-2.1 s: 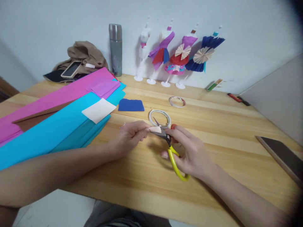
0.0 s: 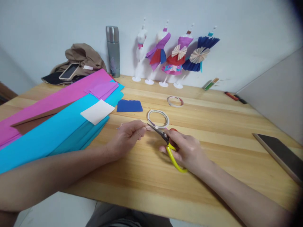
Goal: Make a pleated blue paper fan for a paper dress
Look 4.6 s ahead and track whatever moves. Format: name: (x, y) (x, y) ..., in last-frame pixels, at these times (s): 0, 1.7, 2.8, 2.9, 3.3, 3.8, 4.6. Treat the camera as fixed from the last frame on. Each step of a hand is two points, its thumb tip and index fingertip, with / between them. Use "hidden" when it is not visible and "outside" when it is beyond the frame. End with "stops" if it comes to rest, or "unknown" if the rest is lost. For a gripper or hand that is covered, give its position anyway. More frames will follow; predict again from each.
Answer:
scissors with yellow and red handles: (169, 143) (192, 137) (191, 119) (198, 117) (200, 115) (213, 102) (190, 118)
small folded cream paper piece: (151, 128) (139, 114) (140, 115) (141, 115) (142, 115) (143, 116) (156, 134)
left hand: (145, 128)/(141, 138) (138, 115)/(141, 122) (140, 115)/(142, 122) (140, 115)/(142, 123) (141, 117)/(143, 124) (142, 117)/(143, 123) unknown
right hand: (159, 144)/(159, 139) (182, 138)/(184, 142) (178, 118)/(182, 119) (181, 114)/(185, 116) (188, 106)/(191, 110) (196, 100)/(198, 102) (155, 140)/(151, 131)

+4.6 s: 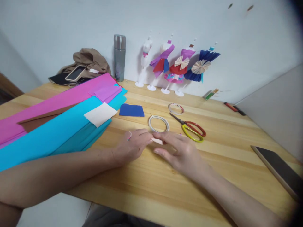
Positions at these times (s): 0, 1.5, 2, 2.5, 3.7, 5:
small folded cream paper piece: (157, 141) (156, 109) hidden hidden hidden hidden
dark blue paper sheet: (132, 110) (132, 110) (131, 110) hidden (182, 94) (173, 93)
right hand: (156, 146)/(152, 137) (162, 111)/(162, 112) (143, 115)/(141, 114) unknown

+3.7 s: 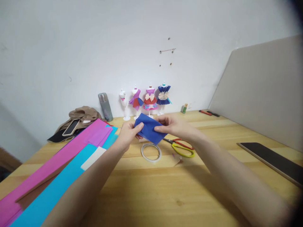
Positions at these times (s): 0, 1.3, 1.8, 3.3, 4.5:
dark blue paper sheet: (150, 129) (144, 129) (145, 132) (143, 128) (141, 124)
left hand: (148, 122)/(143, 130) (146, 127)/(145, 123) (147, 127)/(146, 126) (135, 116)/(127, 124) (135, 118)/(132, 119)
right hand: (153, 128)/(152, 127) (147, 125)/(152, 127) (150, 120)/(154, 123) (156, 119)/(159, 121) (152, 118)/(157, 122)

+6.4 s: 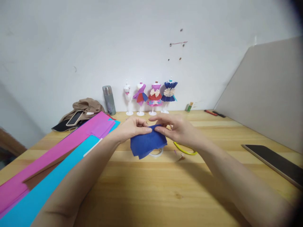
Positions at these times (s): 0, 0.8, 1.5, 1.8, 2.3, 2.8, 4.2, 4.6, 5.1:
dark blue paper sheet: (148, 141) (155, 136) (152, 124) (155, 122) (156, 120) (162, 116) (162, 116) (159, 120) (159, 121)
left hand: (155, 131)/(151, 134) (149, 129)/(151, 125) (151, 113)/(147, 121) (154, 118)/(147, 129) (155, 119)/(151, 126) (158, 124)/(155, 134) (154, 127)/(151, 136) (157, 129)/(154, 130) (154, 126)/(152, 130)
right hand: (155, 128)/(148, 124) (160, 126)/(157, 127) (156, 119)/(160, 120) (159, 115)/(165, 117) (160, 111)/(163, 117) (164, 106)/(168, 113) (164, 109)/(162, 112) (160, 112)/(158, 113) (159, 114)/(158, 115)

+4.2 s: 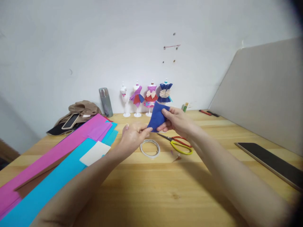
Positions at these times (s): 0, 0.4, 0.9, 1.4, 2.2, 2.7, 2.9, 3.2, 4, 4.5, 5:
dark blue paper sheet: (158, 117) (155, 121) (155, 122) (152, 123) (150, 124) (150, 126) (149, 128) (148, 124) (150, 113) stops
left hand: (151, 128)/(148, 137) (154, 130)/(151, 131) (151, 127)/(149, 131) (150, 122)/(147, 130) (144, 120)/(143, 126) (144, 119)/(144, 119) (143, 117)/(143, 119) (143, 117)/(142, 119) (147, 114)/(143, 115) (144, 114)/(140, 116) (142, 115)/(140, 116)
right hand: (160, 110)/(158, 113) (157, 113)/(155, 114) (155, 114)/(154, 116) (153, 116)/(154, 118) (152, 118)/(156, 119) (153, 119)/(157, 120) (152, 119)/(154, 118) (153, 117)/(155, 117) (154, 116)/(156, 115) stops

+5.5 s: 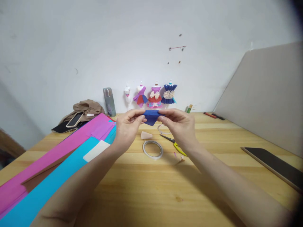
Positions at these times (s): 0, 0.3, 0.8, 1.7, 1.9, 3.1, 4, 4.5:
right hand: (158, 117)/(159, 112) (158, 117)/(160, 112) (157, 119)/(159, 110) (158, 117)/(163, 117) (158, 117)/(163, 118) (157, 118)/(159, 112) (157, 117)/(160, 115) (158, 117)/(162, 116)

